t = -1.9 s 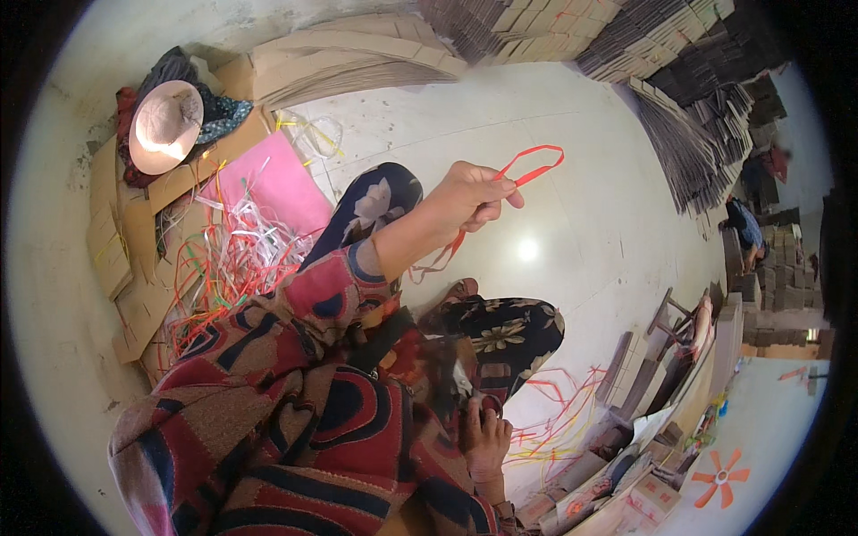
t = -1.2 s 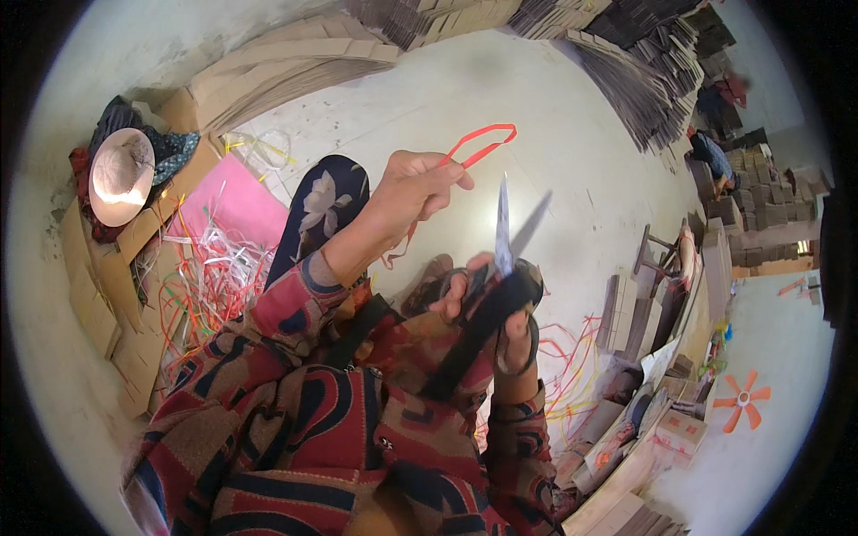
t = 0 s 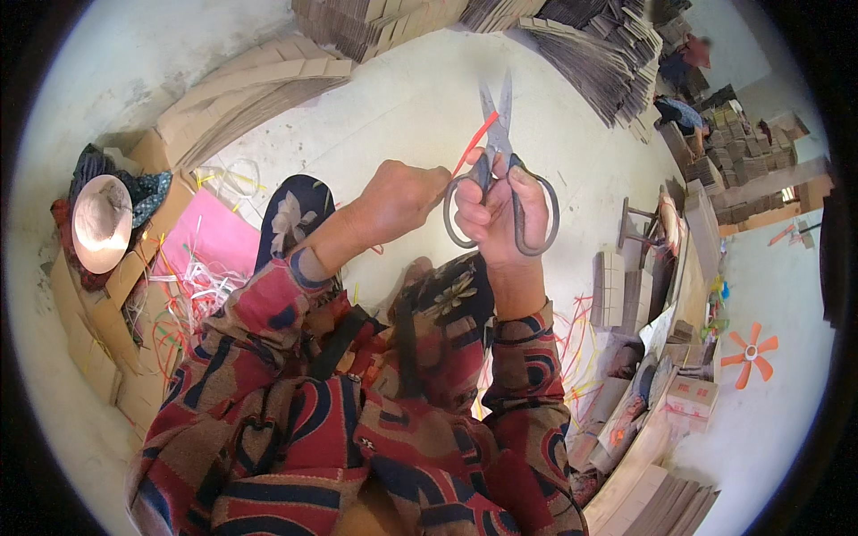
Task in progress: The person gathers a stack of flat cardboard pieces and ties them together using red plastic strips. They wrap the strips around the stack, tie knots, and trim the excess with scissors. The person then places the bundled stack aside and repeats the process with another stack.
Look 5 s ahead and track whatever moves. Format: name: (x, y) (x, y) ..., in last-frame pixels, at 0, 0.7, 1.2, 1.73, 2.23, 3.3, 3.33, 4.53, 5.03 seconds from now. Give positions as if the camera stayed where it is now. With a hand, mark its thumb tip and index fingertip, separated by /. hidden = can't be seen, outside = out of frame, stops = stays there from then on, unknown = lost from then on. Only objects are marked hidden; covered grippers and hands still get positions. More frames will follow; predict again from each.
red plastic strips: (453, 177) (400, 145) (444, 145) (470, 204) (542, 246) (444, 217) (447, 214) (428, 159) (413, 187)
left hand: (437, 189)/(437, 186) (420, 147)/(423, 149) (468, 138)/(471, 138) (466, 125)/(464, 160) (395, 140)/(406, 147) (453, 137)/(455, 166) (445, 121)/(449, 153) (303, 75)/(310, 83) (325, 115)/(326, 123)
right hand: (514, 164)/(481, 153) (441, 329)/(443, 333) (485, 243)/(491, 234) (470, 216)/(458, 225) (545, 235)/(530, 240) (447, 210)/(438, 219) (451, 207)/(443, 216) (545, 236)/(542, 250) (501, 243)/(500, 256)

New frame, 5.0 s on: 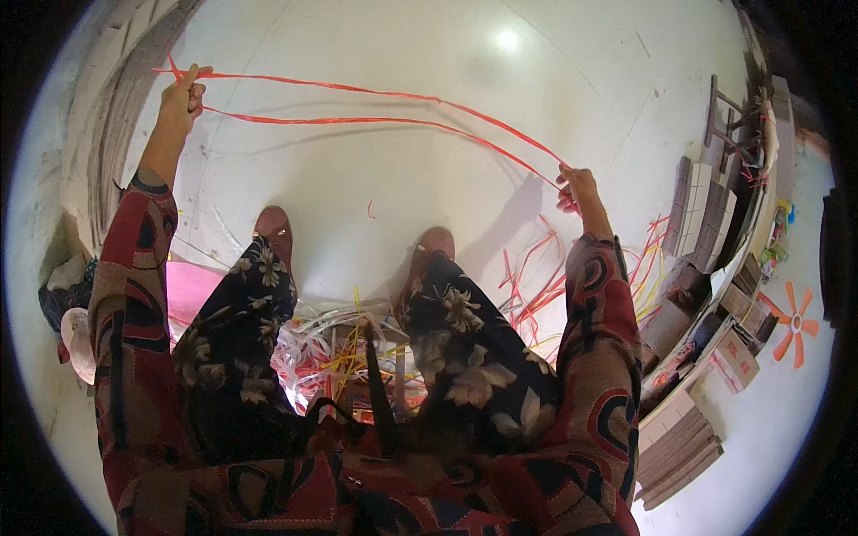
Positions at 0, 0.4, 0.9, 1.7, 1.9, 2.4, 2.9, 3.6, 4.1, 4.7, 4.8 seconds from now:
red plastic strips: (395, 107) (410, 120) stops
stack of flat cardboard pieces: (107, 100) (107, 100) (107, 100) (107, 100) (107, 100) (107, 100) (107, 100) (89, 101) (118, 101) stops
left hand: (197, 65)/(210, 70) (232, 106)/(214, 114) (278, 130)/(282, 92) (190, 396)/(177, 380) (195, 367)/(192, 360) (76, 236)/(76, 222) (89, 112)/(89, 76) (70, 132)/(72, 136) (103, 151)/(103, 141) (93, 122)/(94, 101) (100, 118)/(99, 99)
right hand: (562, 166)/(560, 182) (583, 168)/(595, 140) (519, 192)/(526, 163) (422, 366)/(434, 354) (325, 330)/(336, 310) (106, 120)/(122, 121) (159, 52)/(164, 57) (134, 26)/(136, 27) (127, 69)/(137, 64) (123, 97)/(128, 91) (131, 92)/(139, 83)

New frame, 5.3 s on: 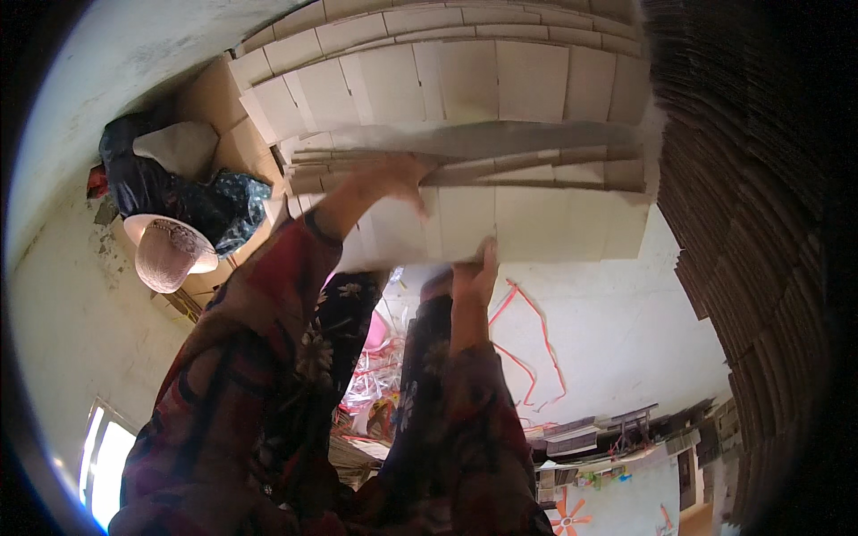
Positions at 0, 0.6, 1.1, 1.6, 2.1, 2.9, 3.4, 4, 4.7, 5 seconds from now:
stack of flat cardboard pieces: (463, 214) (443, 214) (431, 92) (448, 90) (455, 103) (480, 228) (466, 214) (463, 199) (465, 211) (475, 343)
left hand: (416, 216)/(430, 165) (407, 50)/outside (382, 29)/(358, 4) (415, 64)/(397, 25) (399, 82)/(416, 24) (405, 230)/(430, 171) (445, 251)/(482, 179) (449, 195)/(478, 127) (447, 224)/(490, 159) (457, 383)/(547, 315)
right hand: (490, 241)/(485, 227) (471, 135)/(480, 140) (452, 101)/(462, 97) (455, 107)/(466, 102) (451, 117)/(460, 106) (443, 271)/(468, 259) (477, 272)/(472, 253) (490, 235)/(478, 216) (473, 240)/(464, 215) unknown

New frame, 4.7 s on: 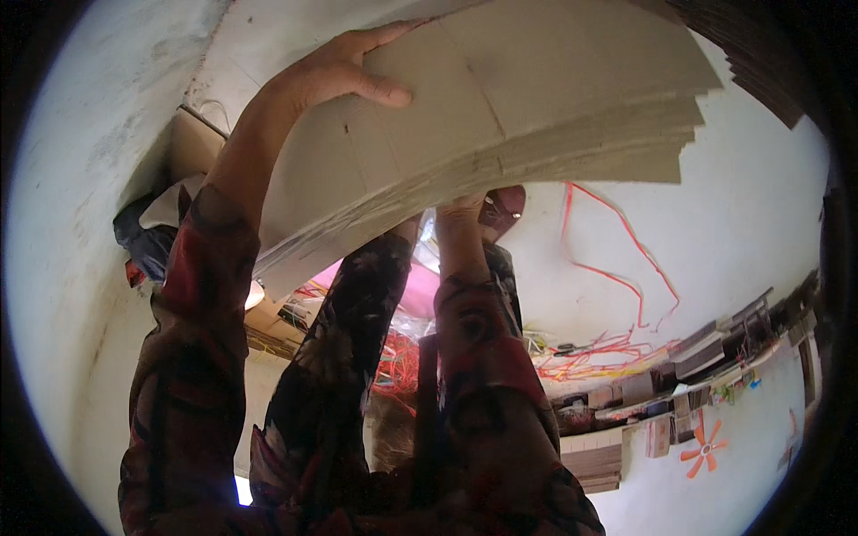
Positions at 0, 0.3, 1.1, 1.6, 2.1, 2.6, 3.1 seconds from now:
stack of flat cardboard pieces: (463, 114) (538, 299) (673, 402) (623, 279) (618, 267) stops
left hand: (400, 113)/(424, 28) (468, 317)/(569, 148) (716, 389)/(746, 296) (616, 253)/(597, 207) (585, 291)/(603, 234) (589, 281)/(605, 227) (592, 279)/(607, 222)

